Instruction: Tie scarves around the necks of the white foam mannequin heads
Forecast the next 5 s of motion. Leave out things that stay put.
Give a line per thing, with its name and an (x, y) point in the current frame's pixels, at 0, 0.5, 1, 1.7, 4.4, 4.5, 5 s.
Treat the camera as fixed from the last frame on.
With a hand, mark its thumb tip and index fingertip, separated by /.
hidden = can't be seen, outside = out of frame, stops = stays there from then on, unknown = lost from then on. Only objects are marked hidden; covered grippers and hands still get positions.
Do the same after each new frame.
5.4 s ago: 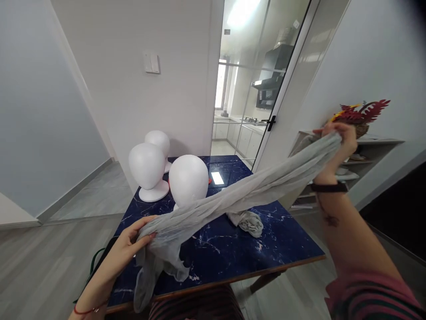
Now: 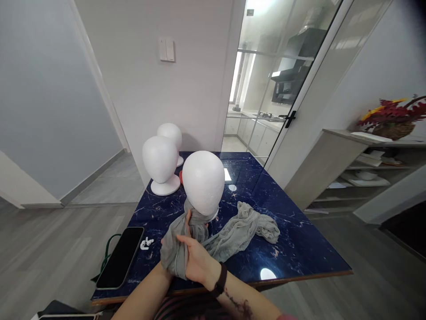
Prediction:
gray scarf: (200, 233) (215, 252) (220, 206) (200, 226) (208, 214) (207, 211) (198, 229)
left hand: (189, 224)/(194, 218) (191, 213)/(202, 214) (194, 214)/(204, 213) (203, 217)/(206, 219) (192, 216)/(201, 212) (192, 216)/(200, 212) (201, 216)/(205, 220)
right hand: (177, 235)/(168, 238) (290, 317)/(269, 307) (296, 130)/(268, 146) unknown

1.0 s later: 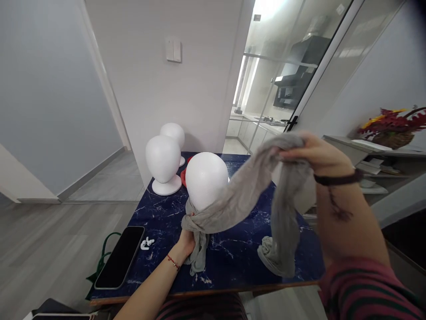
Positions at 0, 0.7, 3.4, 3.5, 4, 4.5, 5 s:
gray scarf: (223, 208) (201, 227) (210, 215) (210, 213) (199, 231) (200, 229) (203, 235)
left hand: (196, 215)/(205, 214) (205, 219)/(207, 220) (194, 217)/(202, 213) (193, 217)/(201, 214) (202, 217)/(206, 221) (206, 219)/(205, 218) (199, 216)/(202, 219)

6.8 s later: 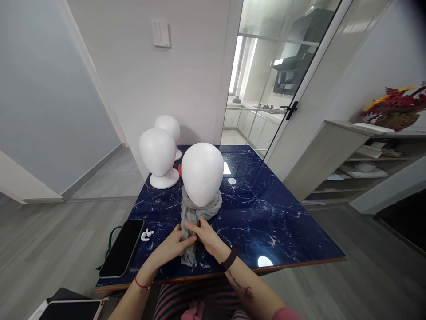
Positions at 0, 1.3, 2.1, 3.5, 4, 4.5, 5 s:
gray scarf: (192, 220) (193, 223) (202, 218) (195, 219) (193, 215) (197, 219) (196, 225)
left hand: (194, 238)/(192, 237) (185, 219)/(189, 211) (190, 224)/(196, 219) (190, 224)/(190, 222) (172, 217)/(176, 215) (204, 232)/(203, 235) (197, 227)/(194, 238)
right hand: (187, 224)/(190, 222) (197, 221)/(200, 215) (201, 224)/(200, 214) (199, 220)/(200, 212) (201, 222)/(206, 218) (199, 217)/(202, 211) (200, 217)/(201, 214)

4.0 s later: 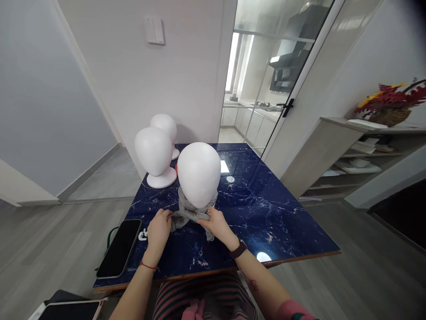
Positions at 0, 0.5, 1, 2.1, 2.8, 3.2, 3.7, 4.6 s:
gray scarf: (190, 214) (194, 217) (194, 223) (197, 225) stops
left hand: (169, 217)/(174, 214) (201, 231)/(201, 233) (194, 226)/(191, 237) (179, 197)/(178, 194) (183, 202)/(183, 199) (179, 199)/(184, 193) (176, 195)/(177, 191) (184, 199)/(186, 199)
right hand: (198, 221)/(203, 216) (196, 216)/(200, 209) (197, 215)/(198, 212) (217, 194)/(214, 192) (217, 189)/(216, 192) (217, 189)/(213, 191) (225, 190)/(222, 187) (216, 199)/(211, 198)

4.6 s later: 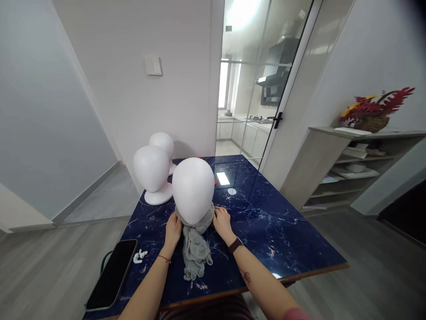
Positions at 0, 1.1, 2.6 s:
gray scarf: (196, 242) (234, 196) (234, 166)
white foam mannequin head: (193, 190) (241, 158) (237, 142)
left hand: (182, 215)/(184, 214) (211, 194)/(213, 194) (219, 195)/(219, 203)
right hand: (214, 213)/(210, 212) (247, 181)/(247, 186) (246, 163)/(245, 164)

